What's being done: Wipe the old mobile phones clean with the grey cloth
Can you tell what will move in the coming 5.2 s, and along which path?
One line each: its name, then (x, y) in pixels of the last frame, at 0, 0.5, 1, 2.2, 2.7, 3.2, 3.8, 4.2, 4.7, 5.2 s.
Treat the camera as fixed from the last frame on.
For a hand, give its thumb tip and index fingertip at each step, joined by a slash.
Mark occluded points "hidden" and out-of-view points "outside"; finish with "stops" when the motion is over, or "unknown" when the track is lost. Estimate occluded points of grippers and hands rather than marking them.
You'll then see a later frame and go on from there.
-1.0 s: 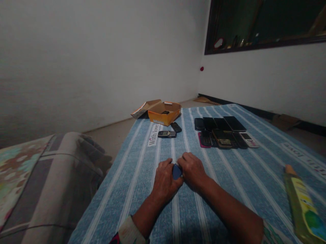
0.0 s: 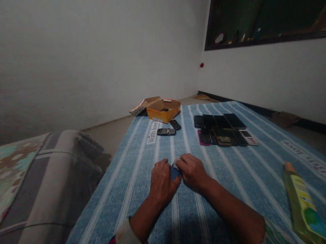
blue and silver keypad phone: (175, 171) (176, 168) (176, 169) (174, 169) (173, 166) (175, 162) (172, 164) (169, 166) (169, 168) (166, 172)
small grey cloth: (177, 163) (180, 162) (179, 162) (178, 163) (177, 162) (181, 157) (174, 160) (174, 161) (172, 163) (166, 170)
left hand: (177, 175)/(172, 170) (177, 175)/(173, 170) (176, 174)/(173, 170) (176, 173)/(173, 169) (175, 168)/(173, 169) (174, 166)/(175, 167) (171, 168)/(172, 167) (168, 173)/(169, 170) (169, 172)/(171, 169) (165, 179)/(168, 174)
right hand: (181, 164)/(178, 166) (183, 163)/(181, 166) (182, 163)/(180, 165) (183, 165)/(181, 166) (183, 162)/(179, 163) (182, 158)/(179, 158) (175, 165)/(172, 163) (176, 162)/(173, 162) (174, 164)/(171, 164) (168, 172)/(165, 171)

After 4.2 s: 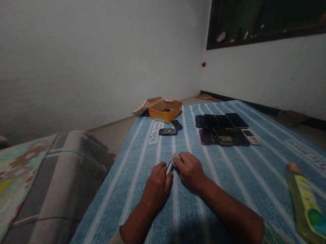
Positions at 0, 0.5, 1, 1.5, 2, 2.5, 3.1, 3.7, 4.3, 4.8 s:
blue and silver keypad phone: (171, 165) (171, 167) (167, 171) (168, 170) (168, 169) (169, 171) (173, 170) (178, 158) (178, 153) (176, 153)
small grey cloth: (175, 160) (174, 162) (167, 169) (174, 160) (172, 161) (169, 168) (180, 158) (183, 156) (184, 151) (185, 152)
left hand: (169, 172)/(170, 169) (170, 171)/(172, 168) (166, 178)/(170, 173) (167, 178)/(170, 175) (168, 177)/(170, 175) (168, 178)/(172, 175) (170, 180)/(173, 178) (178, 160)/(176, 165) (182, 155)/(183, 153) (177, 154)/(179, 150)
right hand: (177, 162)/(174, 161) (175, 163)/(172, 163) (169, 171)/(167, 170) (175, 163)/(172, 163) (172, 167)/(170, 167) (173, 168)/(170, 169) (185, 158)/(180, 159) (188, 156)/(182, 155) (189, 152)/(182, 151) (188, 153)/(180, 151)

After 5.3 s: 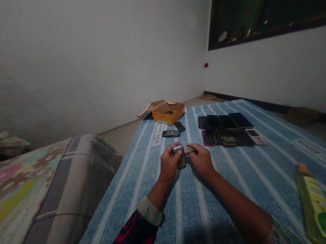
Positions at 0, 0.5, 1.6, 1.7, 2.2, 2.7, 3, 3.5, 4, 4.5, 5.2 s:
blue and silver keypad phone: (179, 155) (171, 164) (175, 168) (177, 167) (179, 167) (182, 163) (183, 160) (181, 156) (179, 157) (175, 158) (183, 159)
small grey cloth: (188, 150) (179, 162) (185, 157) (186, 156) (191, 157) (187, 155) (188, 158) (190, 156) (189, 151) (184, 158) (187, 156)
left hand: (181, 151)/(179, 144) (171, 163)/(169, 158) (173, 174)/(172, 174) (173, 173)/(172, 174) (173, 173)/(172, 175) (182, 166)/(181, 166) (184, 163)/(181, 169) (183, 155)/(183, 157) (181, 151)/(180, 153) (175, 150)/(174, 152) (183, 157)/(183, 162)
right hand: (190, 153)/(184, 148) (185, 163)/(177, 162) (186, 159)/(184, 163) (187, 158)/(185, 162) (195, 156)/(190, 157) (192, 156)/(185, 154) (193, 159)/(187, 159) (193, 155)/(187, 154) (191, 153)/(186, 149) (187, 161)/(180, 158) (192, 157)/(186, 156)

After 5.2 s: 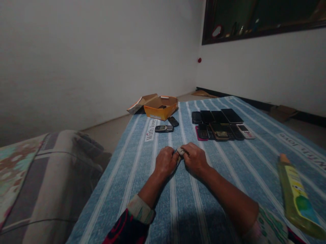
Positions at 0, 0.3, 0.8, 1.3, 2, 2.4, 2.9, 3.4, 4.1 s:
blue and silver keypad phone: (177, 155) (175, 157) (172, 165) (172, 165) (171, 166) (171, 165) (175, 160) stops
small grey cloth: (181, 151) (180, 152) (174, 158) (174, 157) (170, 164) (172, 162) hidden hidden hidden
left hand: (177, 153)/(177, 157) (177, 160)/(174, 160) (174, 171)/(173, 164) (174, 171)/(174, 163) (173, 169)/(173, 163) (173, 171)/(173, 162) (177, 166)/(179, 158) stops
right hand: (186, 152)/(180, 152) (185, 153)/(180, 154) (177, 159)/(176, 161) (175, 158)/(174, 161) (176, 165)/(171, 167) (176, 163)/(174, 165) (182, 162)/(180, 164) (182, 159)/(180, 162) (180, 160)/(178, 159)

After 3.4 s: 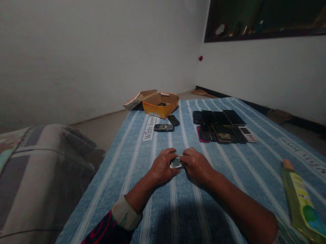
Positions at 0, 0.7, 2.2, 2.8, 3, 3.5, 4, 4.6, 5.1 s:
blue and silver keypad phone: (177, 163) (176, 162) (176, 161) (176, 161) (181, 159) (180, 159) (178, 160) (179, 160) (183, 157)
right hand: (183, 161)/(181, 164) (181, 162)/(179, 161) (183, 165)/(181, 168) (181, 165)/(178, 167) (192, 156)/(189, 158) (188, 154)/(186, 158) (187, 159)/(184, 161) (188, 158)/(185, 160) (174, 168)/(171, 168)

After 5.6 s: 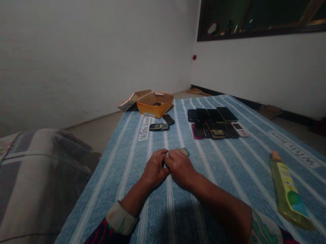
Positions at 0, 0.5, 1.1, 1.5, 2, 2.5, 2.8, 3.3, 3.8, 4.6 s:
blue and silver keypad phone: (180, 152) (171, 161) (175, 158) (173, 160) (174, 158) (175, 158) (177, 156) (175, 157) (177, 154) (176, 157)
right hand: (168, 161)/(166, 162) (173, 156)/(172, 159) (183, 153)/(182, 158) (178, 155)/(177, 159) (178, 151)/(179, 155) (182, 153)/(182, 158) (173, 164)/(173, 169) (179, 160)/(177, 165) (169, 160)/(168, 163) (183, 159)/(180, 163)

